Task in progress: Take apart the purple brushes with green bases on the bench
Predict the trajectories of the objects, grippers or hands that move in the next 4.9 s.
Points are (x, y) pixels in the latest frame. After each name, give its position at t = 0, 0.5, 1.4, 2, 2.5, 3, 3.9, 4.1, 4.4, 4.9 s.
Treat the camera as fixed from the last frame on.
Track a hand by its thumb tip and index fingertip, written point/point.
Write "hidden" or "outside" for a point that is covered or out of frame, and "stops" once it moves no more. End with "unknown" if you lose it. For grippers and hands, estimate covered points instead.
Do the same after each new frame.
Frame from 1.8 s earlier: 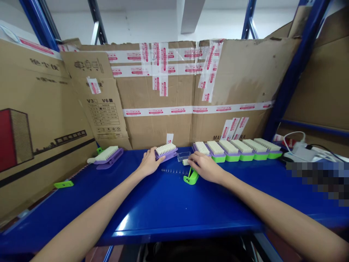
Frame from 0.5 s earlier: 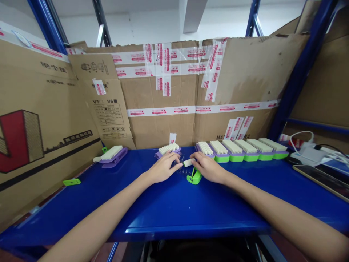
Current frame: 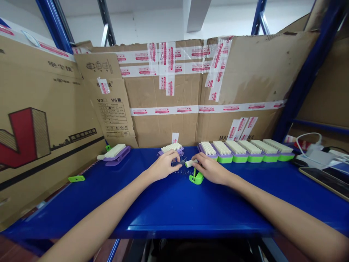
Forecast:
clear plastic cover: (182, 158) (172, 151) (144, 149) (145, 153) (143, 151) hidden hidden hidden (141, 149) (141, 150)
left hand: (182, 165)/(179, 163) (173, 154)/(177, 149) (141, 153)/(145, 149) (141, 154)/(144, 149) (143, 152)/(140, 149) (146, 151)/(144, 150) (147, 152)/(145, 151) (143, 150)/(140, 147) (142, 151)/(138, 149) (142, 152)/(137, 149)

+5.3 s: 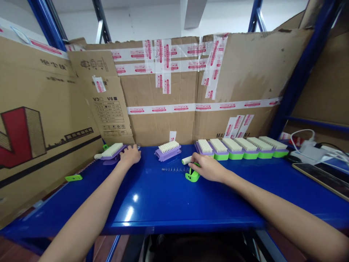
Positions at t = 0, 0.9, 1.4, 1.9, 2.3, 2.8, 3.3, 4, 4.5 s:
clear plastic cover: (138, 148) hidden hidden hidden (129, 152) stops
green plastic brush base: (193, 175) (193, 175) (193, 175) (193, 174) (188, 173) (184, 168) (186, 157) (183, 158) (172, 147)
left hand: (139, 150)/(136, 147) (139, 149)/(137, 147) (140, 149)/(133, 148) (134, 151)/(132, 150) (151, 139)/(150, 139) (183, 162)/(182, 163) (180, 156)/(177, 164) (182, 161)/(180, 157) (171, 151)/(175, 144)
right hand: (190, 164)/(193, 164) (190, 164)/(194, 166) (190, 164)/(195, 166) (191, 184)/(193, 167) (191, 178)/(196, 170) (185, 169)/(190, 164) (191, 153)/(197, 156) (188, 161)/(187, 156) (189, 159)/(184, 150)

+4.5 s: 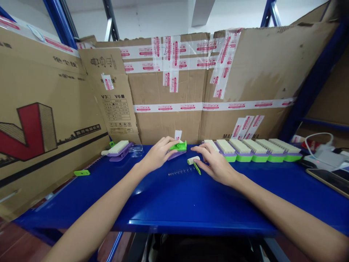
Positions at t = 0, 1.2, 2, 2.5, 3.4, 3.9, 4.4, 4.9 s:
green plastic brush base: (179, 146) (138, 142) (139, 145) stops
left hand: (178, 151)/(182, 143) (134, 143)/(137, 140) (135, 144)/(139, 144) (144, 147)/(138, 143) (143, 147)/(138, 143) (180, 157)/(181, 156) (184, 161)/(185, 157) (191, 162)/(188, 153)
right hand: (196, 159)/(191, 150) (197, 158)/(193, 147) (197, 159)/(192, 148) (196, 159)/(192, 149) (202, 158)/(195, 150) (200, 162)/(193, 155) (196, 161)/(197, 159) (192, 164)/(191, 158)

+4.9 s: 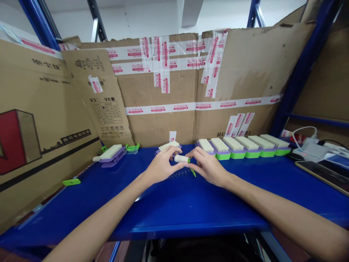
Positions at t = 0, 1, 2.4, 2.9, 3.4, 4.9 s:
small white roller: (182, 159) (138, 143) (129, 155) (126, 155) stops
left hand: (186, 163)/(182, 154) (141, 144)/(138, 139) (131, 153)/(127, 151) (158, 143)/(157, 145) (184, 175)/(181, 173) unknown
right hand: (186, 165)/(186, 159) (190, 160)/(188, 156) (189, 163)/(187, 158) (188, 180)/(186, 166) (189, 178)/(189, 170) (189, 178)/(187, 169)

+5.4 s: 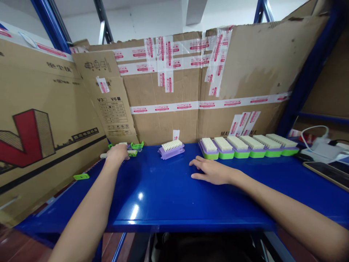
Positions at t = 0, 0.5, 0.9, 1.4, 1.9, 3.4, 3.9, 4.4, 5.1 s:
purple brush with white bristles: (172, 149) (172, 149) (173, 149) (170, 150) (158, 152) (164, 153) (163, 154) (159, 154) (159, 153)

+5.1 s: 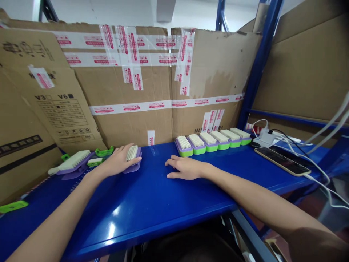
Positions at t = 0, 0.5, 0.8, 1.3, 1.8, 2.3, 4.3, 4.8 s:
purple brush with white bristles: (131, 158) (136, 161) (136, 162) (133, 162) (131, 162) (126, 161) (115, 157) (114, 158)
left hand: (140, 157)/(134, 144) (145, 160)/(141, 149) (145, 160)/(141, 150) (140, 159)/(139, 150) (138, 158)/(138, 152) (132, 157)/(131, 155) (106, 151)/(114, 151) (108, 153)/(115, 154)

